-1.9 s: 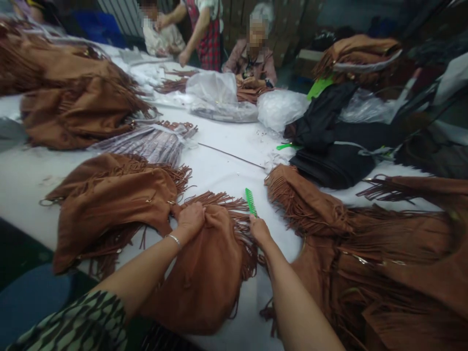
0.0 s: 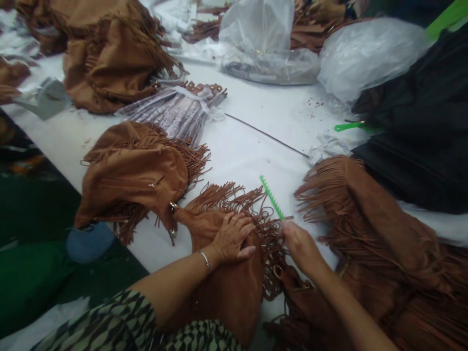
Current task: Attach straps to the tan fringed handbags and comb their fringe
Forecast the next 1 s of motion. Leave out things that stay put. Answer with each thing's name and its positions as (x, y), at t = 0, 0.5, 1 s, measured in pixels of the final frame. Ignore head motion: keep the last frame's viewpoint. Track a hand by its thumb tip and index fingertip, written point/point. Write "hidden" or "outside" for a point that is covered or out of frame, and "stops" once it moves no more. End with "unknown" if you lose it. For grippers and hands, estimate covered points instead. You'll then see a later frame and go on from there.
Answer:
green plastic comb: (272, 199) (293, 178) (246, 200)
right hand: (281, 221)/(276, 234) (291, 196)/(296, 202) (252, 214)/(259, 222)

